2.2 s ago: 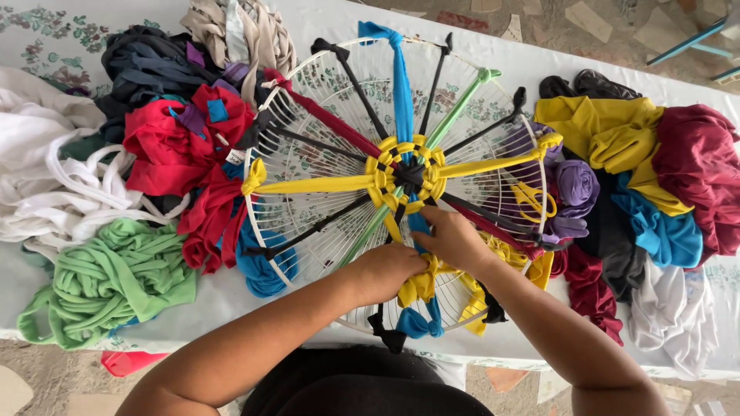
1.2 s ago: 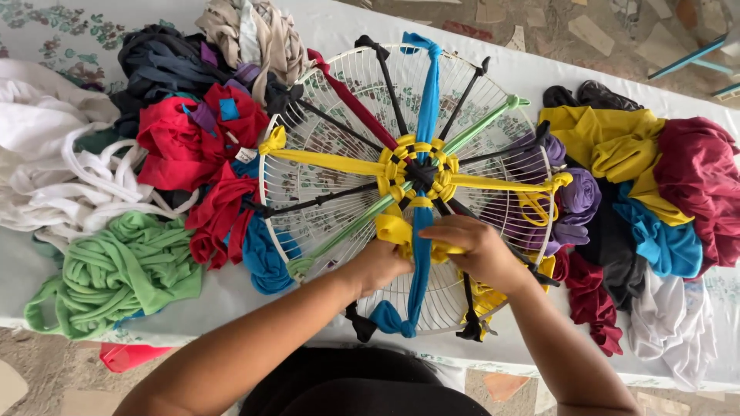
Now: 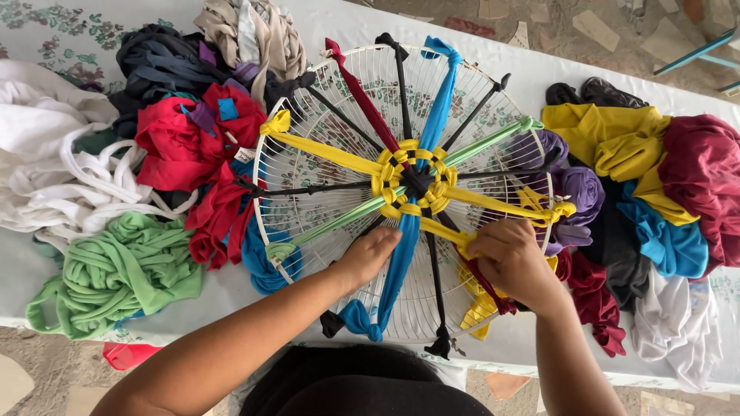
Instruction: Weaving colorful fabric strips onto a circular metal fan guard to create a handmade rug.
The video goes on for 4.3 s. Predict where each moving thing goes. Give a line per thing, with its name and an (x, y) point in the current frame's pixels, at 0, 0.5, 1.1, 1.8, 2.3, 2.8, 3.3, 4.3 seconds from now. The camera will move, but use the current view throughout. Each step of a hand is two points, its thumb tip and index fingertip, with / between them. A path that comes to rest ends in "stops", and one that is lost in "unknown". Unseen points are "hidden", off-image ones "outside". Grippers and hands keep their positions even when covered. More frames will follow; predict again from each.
long yellow fabric strip: (462, 242) (492, 237) (486, 231) (483, 229) (480, 236) (480, 236) (482, 243) (456, 259)
left hand: (399, 234)/(402, 235) (398, 215)/(410, 213) (399, 217)/(407, 218) (400, 219)/(406, 227) (395, 220)/(407, 224) (398, 224)/(406, 225) (403, 219)/(410, 228) (426, 271)/(436, 232)
right hand: (478, 257)/(474, 250) (421, 237)/(422, 226) (419, 251)/(424, 243) (428, 250)/(429, 233) (427, 237)/(429, 235) (424, 247)/(432, 241) (433, 231)/(437, 226) (467, 284)/(457, 262)

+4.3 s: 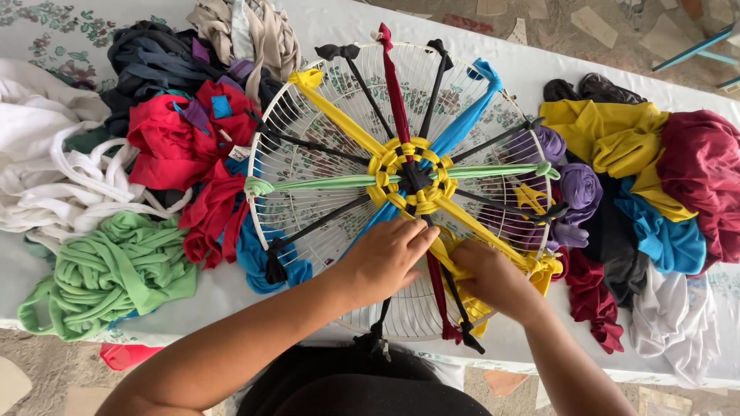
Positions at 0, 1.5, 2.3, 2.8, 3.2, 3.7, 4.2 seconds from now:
long yellow fabric strip: (451, 257) (504, 264) (477, 239) (471, 233) (473, 248) (445, 286) (434, 263)
left hand: (421, 269)/(431, 229) (432, 255)/(435, 237) (387, 265)/(401, 251) (413, 247)/(428, 218) (483, 273)/(489, 235) (427, 290)/(437, 283) (421, 258)/(425, 230)
right hand: (462, 281)/(452, 260) (420, 269)/(424, 211) (483, 243)/(472, 233) (460, 253)/(456, 241) (474, 262)/(468, 218) (439, 242)/(441, 244) (435, 271)/(425, 224)

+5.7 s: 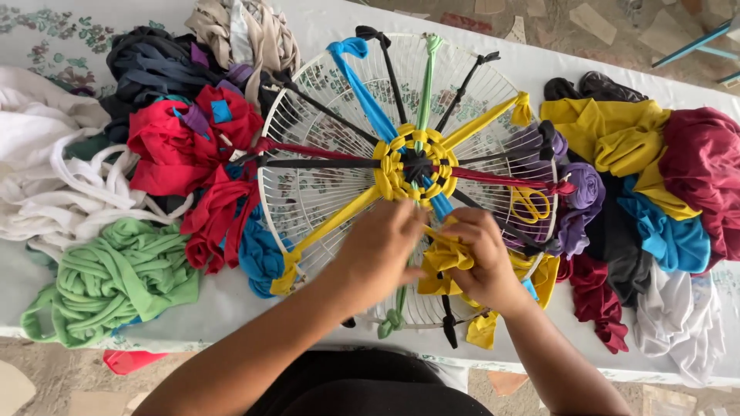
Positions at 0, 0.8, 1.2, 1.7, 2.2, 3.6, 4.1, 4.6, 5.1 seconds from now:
long yellow fabric strip: (445, 260) (416, 285) (430, 267) (440, 263) (464, 256) (424, 280) (425, 259) (466, 248) (482, 259)
left hand: (420, 259)/(410, 205) (410, 283)/(414, 271) (426, 260)/(430, 242) (419, 260)/(429, 228) (400, 235)/(393, 223) (408, 245)/(412, 235) (404, 241)/(409, 232) (397, 227)/(406, 226) (406, 232)/(407, 226)
right hand: (450, 264)/(443, 235) (443, 244)/(433, 223) (427, 275)/(413, 233) (441, 268)/(426, 224) (469, 264)/(455, 239) (426, 259)/(418, 235) (440, 267)/(424, 229) (472, 264)/(459, 225) (419, 255)/(419, 248)

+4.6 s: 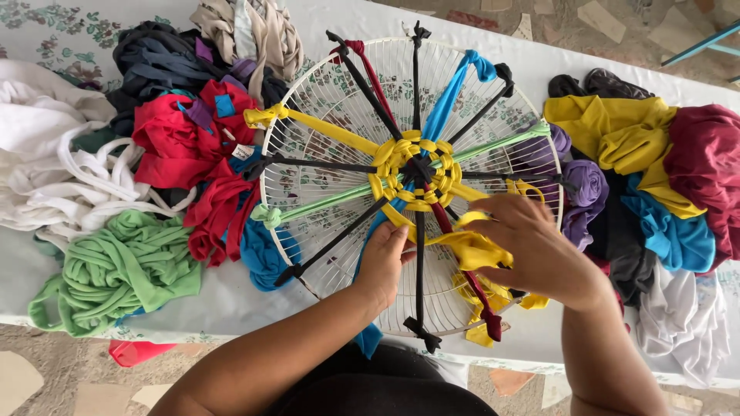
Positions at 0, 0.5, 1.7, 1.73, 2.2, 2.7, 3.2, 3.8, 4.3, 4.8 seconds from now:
round wire fan guard with fabric spokes: (414, 177) (415, 177) (416, 162) (416, 163) (412, 161) (412, 160) (410, 162) (413, 162) stops
long yellow fabric strip: (472, 247) (488, 258) (480, 263) (480, 264) (480, 263) (483, 250) (484, 251) (477, 274) (471, 274) (476, 280)
left hand: (402, 226)/(412, 226) (411, 231)/(412, 226) (405, 219)/(402, 225) (406, 220)/(402, 225) (406, 223)/(406, 217) (396, 212)/(403, 212) (395, 213)/(400, 217) (391, 214)/(396, 213) (391, 210)/(395, 214) (396, 215)/(399, 215)
right hand: (478, 263)/(465, 224) (424, 255)/(424, 247) (408, 190)/(418, 194) (406, 193)/(416, 196) (401, 204)/(406, 197) (398, 214)/(403, 208) (409, 238)/(412, 232) (430, 227)/(433, 220) (423, 226)/(423, 214) (421, 238)/(420, 232)

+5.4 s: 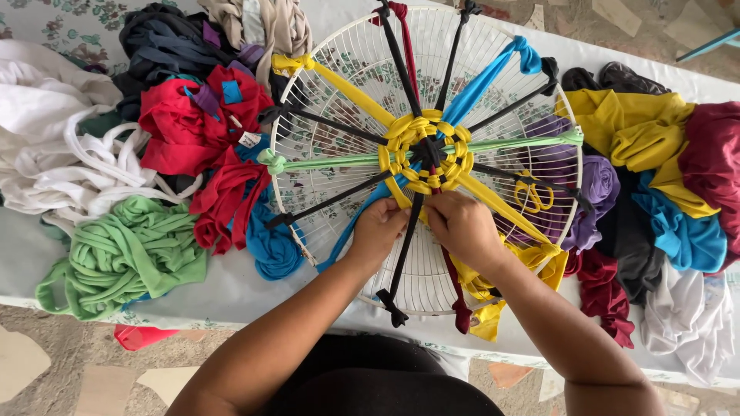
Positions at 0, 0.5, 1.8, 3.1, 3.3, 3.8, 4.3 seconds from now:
long yellow fabric strip: (476, 272) (477, 263) (462, 266) (444, 243) (442, 246) (450, 243) (495, 224)
left hand: (408, 211)/(411, 209) (426, 214)/(430, 221) (406, 229)/(398, 213) (442, 235)/(451, 213) (448, 269)/(454, 224) (450, 263)/(441, 220) (408, 215)/(408, 205)
right hand: (430, 214)/(427, 205) (442, 215)/(447, 212) (466, 259)/(456, 246) (445, 263)/(427, 215) (448, 268)/(434, 211) (460, 252)/(447, 209) (489, 224)/(478, 196)

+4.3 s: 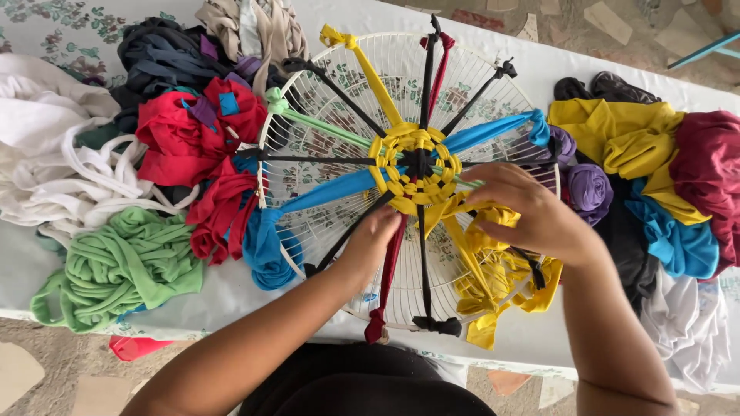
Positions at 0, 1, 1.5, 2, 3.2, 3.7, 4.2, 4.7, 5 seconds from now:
round wire fan guard with fabric spokes: (413, 171) (417, 174) (415, 175) (419, 177) (413, 178) (425, 183) (425, 173) stops
long yellow fabric strip: (486, 231) (494, 235) (489, 240) (488, 247) (480, 265) (429, 291) (425, 286) (418, 268) (414, 264)
left hand: (401, 223)/(401, 213) (403, 209)/(408, 207) (400, 207)/(407, 203) (402, 207)/(399, 212) (467, 289)/(474, 214) (415, 294)/(435, 273) (405, 242)/(403, 238) (409, 254)/(419, 238) (424, 218)/(429, 228)
right hand: (478, 231)/(467, 204) (433, 219)/(435, 210) (441, 232)/(444, 223) (461, 221)/(462, 217) (477, 240)/(487, 231) (457, 253)/(442, 236) (440, 303)/(448, 284) (441, 234)/(436, 232) (427, 275)/(431, 275)

